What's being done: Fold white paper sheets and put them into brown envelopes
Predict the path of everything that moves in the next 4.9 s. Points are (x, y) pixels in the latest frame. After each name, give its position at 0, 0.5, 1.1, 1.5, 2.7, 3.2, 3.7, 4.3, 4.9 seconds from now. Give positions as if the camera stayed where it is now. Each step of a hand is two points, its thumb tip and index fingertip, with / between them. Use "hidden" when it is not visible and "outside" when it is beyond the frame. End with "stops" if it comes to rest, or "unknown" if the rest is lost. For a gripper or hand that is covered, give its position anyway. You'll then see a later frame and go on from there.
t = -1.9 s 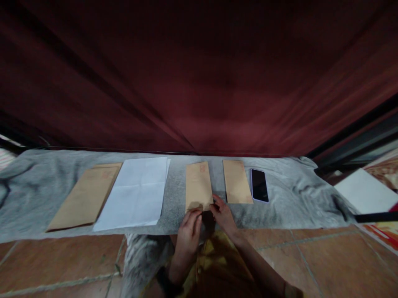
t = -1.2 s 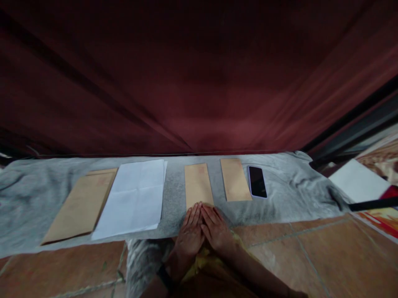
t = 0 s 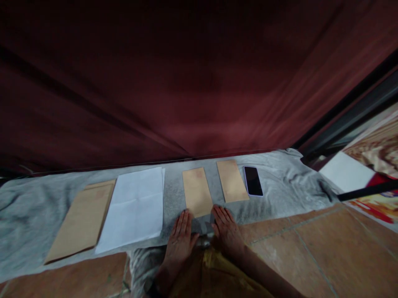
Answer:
left hand: (196, 232)/(192, 214) (200, 232)/(200, 214) (193, 232)/(192, 217) (196, 229)/(196, 212) (207, 232)/(206, 213) (208, 235)/(205, 214) (202, 235)/(199, 217) (190, 216)/(189, 207) (196, 211)/(191, 214)
right hand: (215, 224)/(211, 210) (210, 227)/(206, 213) (215, 226)/(211, 212) (204, 227)/(200, 213) (212, 228)/(206, 213) (212, 230)/(206, 214) (220, 225)/(212, 213) (218, 220)/(211, 211) (216, 217)/(211, 208)

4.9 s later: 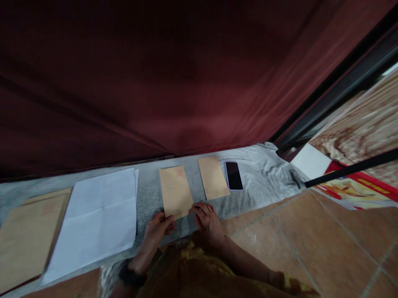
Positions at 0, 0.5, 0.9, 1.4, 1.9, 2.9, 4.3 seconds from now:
brown envelope: (176, 191) (179, 189) (187, 176) (210, 172) (215, 176) stops
white paper sheet: (98, 219) (98, 219) (98, 219) (98, 219) (98, 219) (99, 218) (174, 203)
left hand: (176, 214)/(170, 217) (178, 217)/(176, 214) (187, 201)/(182, 198) (192, 209)/(191, 208) (180, 223)/(180, 221) (132, 245)/(117, 234) (159, 223)/(155, 208)
right hand: (198, 217)/(192, 209) (192, 206)/(191, 211) (196, 211)/(193, 195) (217, 190)/(217, 195) (220, 192)/(221, 197) (196, 211)/(197, 213) unknown

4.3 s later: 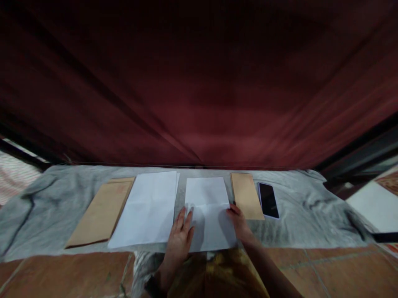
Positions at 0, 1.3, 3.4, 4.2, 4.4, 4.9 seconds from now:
white paper sheet: (208, 210) (210, 201) (209, 210) (214, 161) (215, 178) (208, 209)
left hand: (192, 226)/(192, 210) (209, 191)/(205, 180) (193, 199)/(190, 198) (194, 170)/(193, 168) (187, 187)/(191, 184) (175, 227)/(190, 217)

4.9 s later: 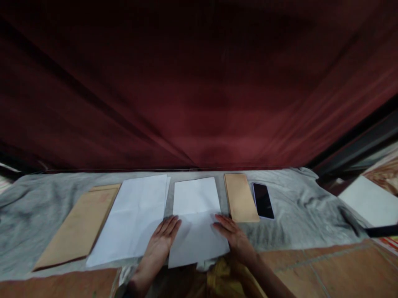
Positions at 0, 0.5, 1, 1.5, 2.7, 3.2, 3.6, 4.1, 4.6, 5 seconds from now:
white paper sheet: (197, 216) (197, 216) (198, 216) (198, 221) (195, 206) stops
left hand: (165, 237)/(182, 224) (212, 219)/(215, 205) (187, 229)/(188, 214) (166, 272)/(185, 244) (177, 214)/(175, 220) (176, 208)/(175, 212) (177, 206)/(173, 208) stops
right hand: (223, 241)/(213, 226) (219, 247)/(211, 227) (222, 248)/(212, 227) (223, 241)/(215, 234) (218, 205)/(218, 203) (215, 198)/(219, 197) (215, 199)/(220, 195) (207, 209)/(209, 193) (196, 208)/(199, 196) (195, 211)/(201, 196)

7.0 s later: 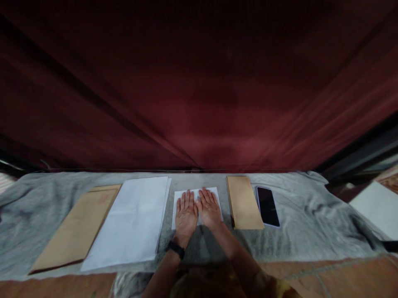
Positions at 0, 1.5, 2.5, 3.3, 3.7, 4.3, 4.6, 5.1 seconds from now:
left hand: (193, 206)/(192, 194) (197, 230)/(194, 213) (190, 234)/(191, 217) (198, 248)/(198, 231) (198, 248)/(198, 230) (193, 250)/(190, 233) (187, 249)/(187, 232) (198, 237)/(196, 219)
right hand: (198, 202)/(199, 192) (206, 191)/(204, 185) (210, 207)/(210, 212) (182, 213)/(177, 205) (188, 191)/(186, 182) (202, 221)/(202, 206) (205, 223)/(207, 207) (205, 223)/(207, 207)

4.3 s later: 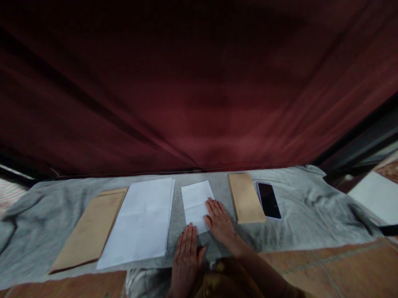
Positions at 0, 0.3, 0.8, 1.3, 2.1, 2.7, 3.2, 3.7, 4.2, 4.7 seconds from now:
left hand: (200, 245)/(196, 229) (195, 243)/(193, 227) (204, 233)/(201, 216) (203, 235)/(199, 218) (201, 207)/(201, 194) (193, 200)/(188, 188) (198, 223)/(198, 208) (193, 238)/(191, 223) (201, 246)/(200, 229) (201, 249)/(202, 231)
right hand: (207, 217)/(207, 203) (210, 219)/(211, 204) (210, 219)/(211, 203) (210, 218)/(211, 203) (208, 207)/(206, 199) (204, 202)/(206, 191) (203, 218)/(202, 205) (210, 221)/(211, 205) (213, 223)/(215, 207) (192, 211)/(189, 200)

